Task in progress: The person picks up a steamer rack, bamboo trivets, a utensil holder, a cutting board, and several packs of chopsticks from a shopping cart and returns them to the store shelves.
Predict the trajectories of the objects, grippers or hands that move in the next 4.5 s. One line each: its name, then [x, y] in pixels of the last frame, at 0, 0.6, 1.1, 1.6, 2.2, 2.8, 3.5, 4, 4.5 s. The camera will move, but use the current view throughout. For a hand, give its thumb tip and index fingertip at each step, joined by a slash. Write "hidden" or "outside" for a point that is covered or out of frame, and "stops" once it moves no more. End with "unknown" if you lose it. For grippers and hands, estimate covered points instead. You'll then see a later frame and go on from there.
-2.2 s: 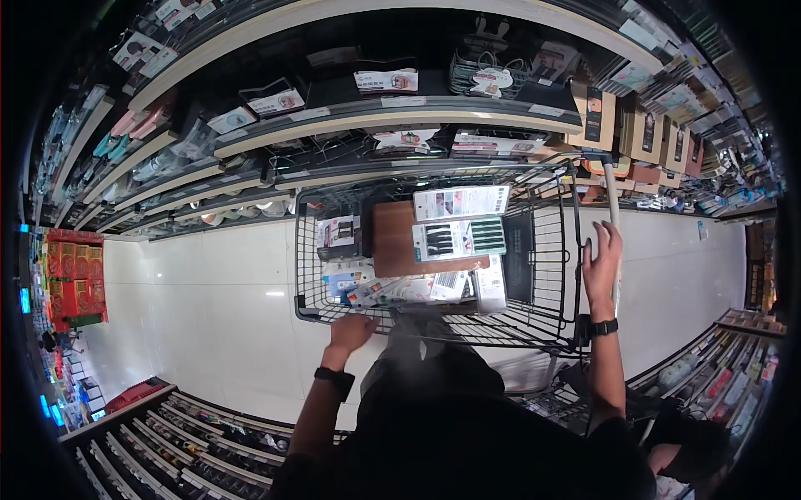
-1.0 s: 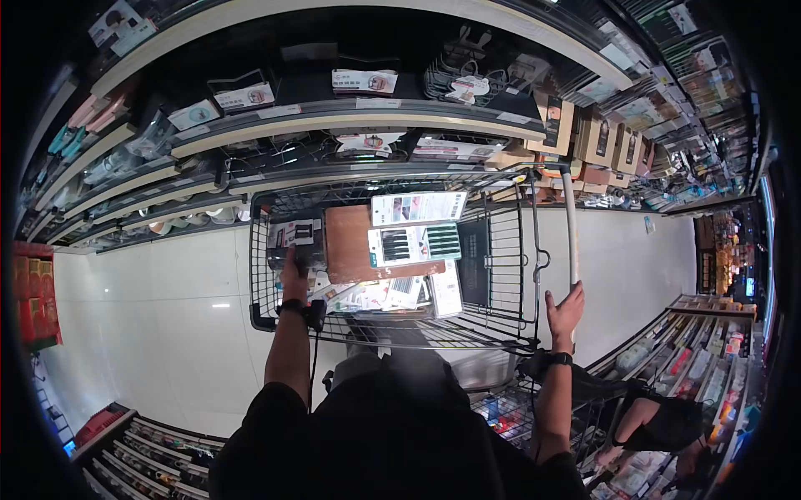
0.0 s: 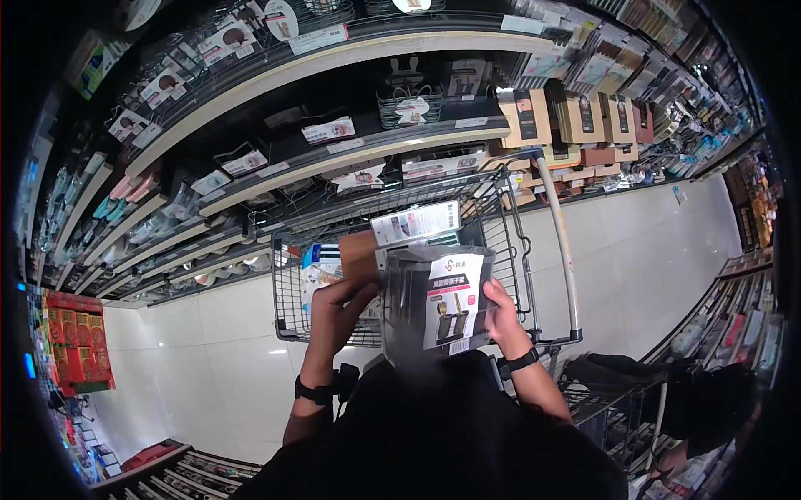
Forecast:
gray plastic utensil holder: [436, 304] [441, 291] [440, 272] [451, 262] [474, 232] [479, 84] [471, 99] stops
left hand: [373, 291]/[376, 278] [384, 291]/[378, 267] [416, 315]/[394, 265] [428, 296]/[412, 260] [452, 281]/[435, 242] [411, 309]/[407, 299] [406, 321]/[402, 312] [405, 335]/[394, 323] [406, 338]/[398, 326]
right hand: [485, 283]/[465, 269] [486, 290]/[476, 262] [476, 289]/[476, 241] [491, 256]/[487, 207] [508, 232]/[489, 199] [500, 94]/[495, 64] [479, 94]/[481, 81] [480, 120]/[474, 94] [566, 218]/[574, 196]

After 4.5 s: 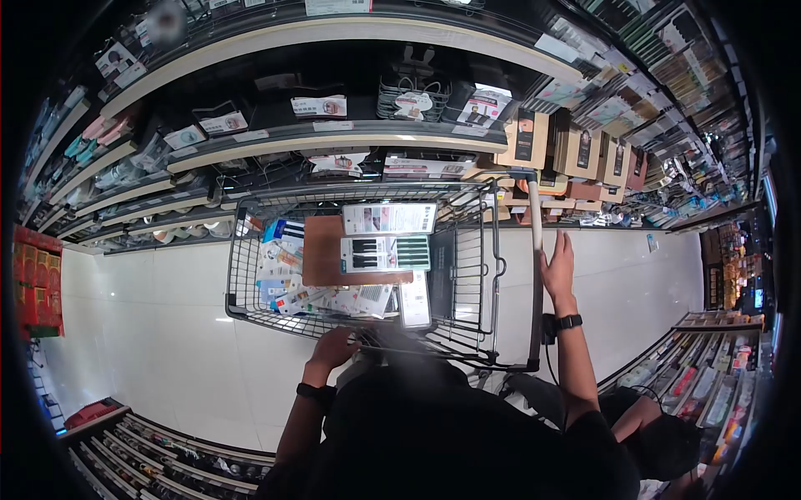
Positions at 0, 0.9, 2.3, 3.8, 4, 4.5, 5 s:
black wire shopping cart: [376, 269] [365, 268] [411, 272] [530, 272] [536, 268] [546, 269] [547, 277]
pack of black chopsticks: [389, 219] [389, 219] [389, 219] [389, 219] [389, 219] [389, 219] [576, 225]
left hand: [358, 342]/[352, 327] [370, 340]/[362, 341] [406, 342]/[396, 344] [527, 322]/[521, 318] [527, 318]/[516, 314] [548, 308]/[531, 308] [547, 303]/[538, 302]
right hand: [546, 251]/[560, 231] [540, 274]/[538, 296] [568, 278]/[564, 301] [643, 277]/[642, 280] [648, 277]/[647, 279] [606, 242]/[607, 232] [585, 230]/[586, 217]

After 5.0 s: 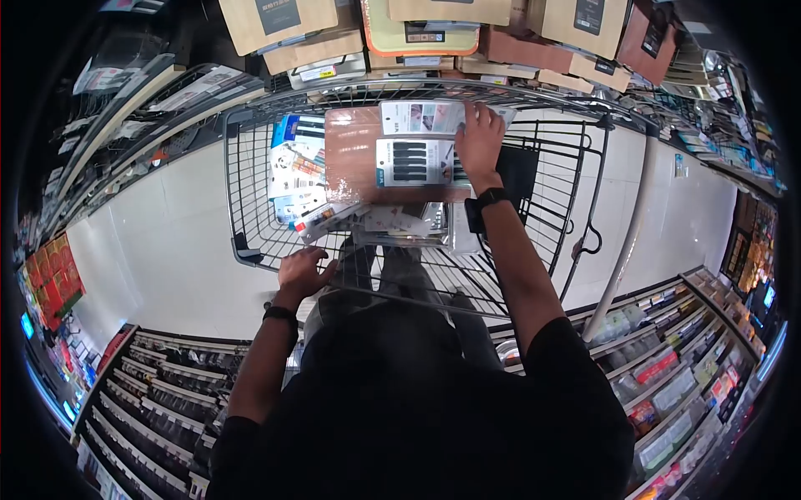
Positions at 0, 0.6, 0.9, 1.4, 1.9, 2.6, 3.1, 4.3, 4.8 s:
black wire shopping cart: [407, 200] [407, 200] [407, 200] [407, 200] [407, 200] [409, 196] [408, 194] [442, 211] [498, 201]
pack of black chopsticks: [441, 119] [448, 155] [444, 169] [443, 168] [441, 178] [424, 205] [438, 199] [286, 178] [261, 180]
pack of black chopsticks: [428, 162] [428, 162] [428, 162] [433, 178] [426, 190] [414, 201] [419, 207] [210, 212] [187, 217]
left hand: [334, 264]/[324, 260] [337, 262]/[327, 259] [338, 263]/[326, 261] [336, 263]/[324, 261] [338, 265]/[325, 265] [345, 275]/[336, 261] [252, 209]/[251, 192] [155, 251]/[154, 232] [135, 266]/[130, 244]
right hand: [468, 128]/[470, 102] [458, 170]/[454, 157] [448, 196]/[450, 181] [449, 175]/[441, 136] [440, 197]/[437, 152] [425, 227]/[426, 199] [406, 259]/[426, 249] [302, 226]/[329, 218] [380, 210]/[394, 222]

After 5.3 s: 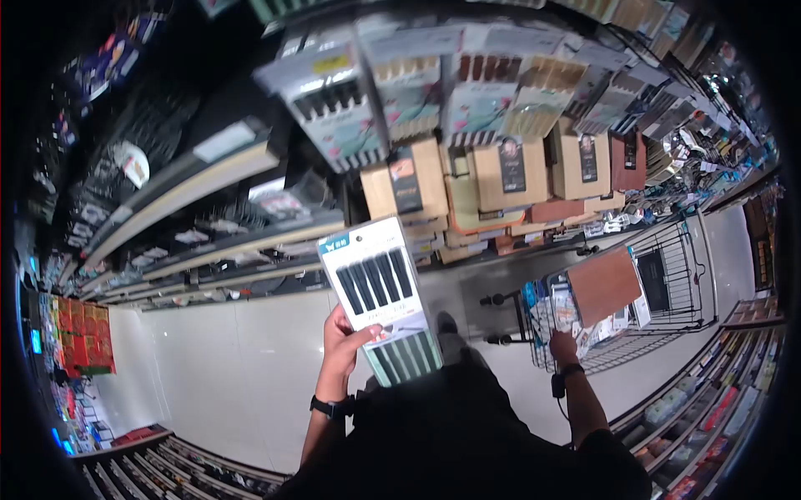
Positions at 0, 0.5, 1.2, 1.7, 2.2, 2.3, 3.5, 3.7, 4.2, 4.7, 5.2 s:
black wire shopping cart: [613, 297] [642, 276] [695, 282] stops
pack of black chopsticks: [382, 307] [416, 261] [296, 238] [250, 246] [242, 263] [241, 266] [259, 285] [255, 159] hidden hidden hidden
pack of black chopsticks: [379, 310] [411, 265] [299, 241] [260, 247] [258, 261] [258, 263] [180, 201] [232, 260] [227, 253] [205, 222] [203, 209]
left hand: [378, 329]/[371, 299] [402, 288]/[391, 247] [263, 279]/[258, 240] [233, 278]/[233, 244] [224, 284]/[247, 238] [222, 289]/[247, 240] [211, 279]/[225, 236] [203, 291]/[211, 246] [187, 292]/[198, 256] [170, 252]/[176, 224] [168, 237]/[175, 208]
right hand: [552, 337]/[553, 338] [534, 312]/[536, 305] [355, 287]/[341, 188] [312, 273]/[307, 187] [312, 298]/[284, 217] [311, 300]/[283, 220] [355, 312]/[345, 236] [387, 218]/[395, 95] unknown

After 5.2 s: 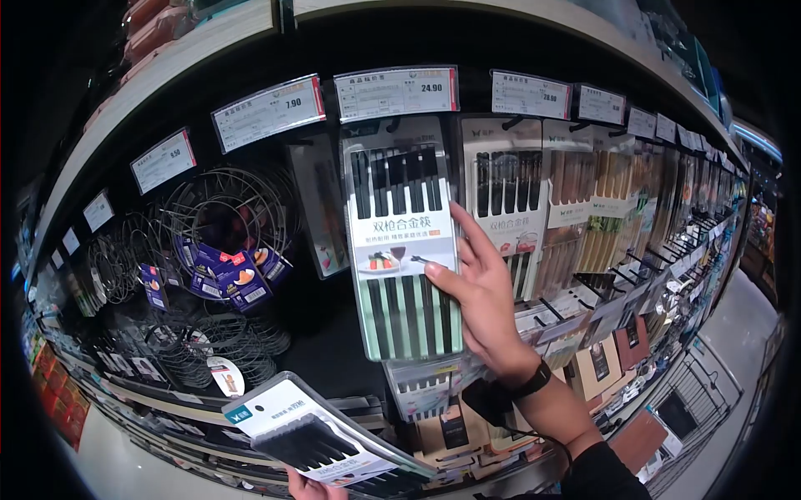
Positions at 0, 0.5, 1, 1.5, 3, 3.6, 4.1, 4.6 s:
black wire shopping cart: [670, 419] [670, 419] [670, 419] [670, 419] [658, 438] stops
pack of black chopsticks: [328, 452] [351, 412] [415, 289] [410, 244] hidden hidden hidden hidden
reddish-brown cutting board: [637, 441] [637, 441] [637, 441] [637, 441] [637, 441] [642, 431] [646, 426] [677, 406]
left hand: [286, 464]/[298, 445] [297, 425]/[310, 399] [355, 278]/[364, 251] [367, 220]/[361, 201] outside outside outside [610, 450]/[606, 435]
right hand: [431, 270]/[450, 210] [466, 305]/[463, 255] [458, 306]/[471, 251] [448, 248]/[459, 208] [633, 485]/[632, 486] [650, 450]/[645, 454] [648, 437]/[647, 438] [680, 425]/[682, 422]

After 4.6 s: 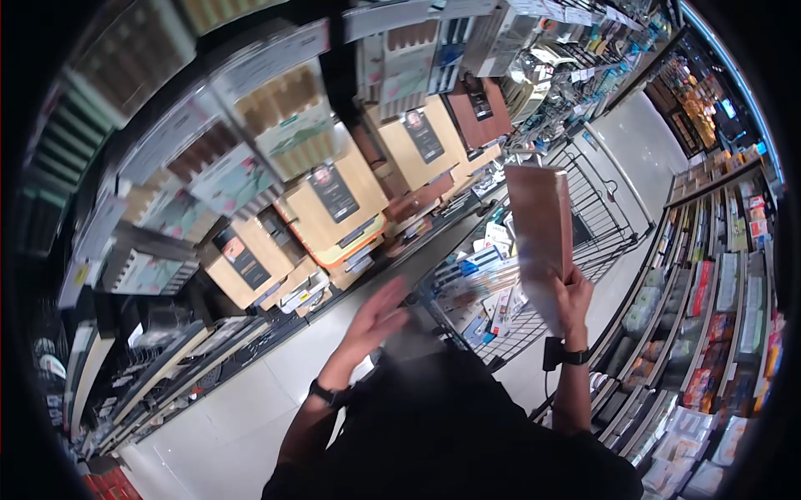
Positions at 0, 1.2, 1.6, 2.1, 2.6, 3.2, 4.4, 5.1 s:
reddish-brown cutting board: [542, 244] [473, 256] [514, 148] [490, 116] [481, 111] stops
left hand: [402, 318]/[400, 282] [425, 245]/[435, 235] [486, 148]/[480, 139] [472, 102]/[463, 92] [471, 100]/[459, 91] [468, 104]/[452, 92] [480, 125]/[477, 108] [464, 181]/[462, 170]
right hand: [552, 274]/[557, 267] [544, 289]/[535, 281] [557, 185]/[560, 183] [520, 139]/[524, 133] [503, 135]/[507, 128] [492, 139]/[495, 136] [492, 137]/[500, 133] [491, 143]/[488, 145]

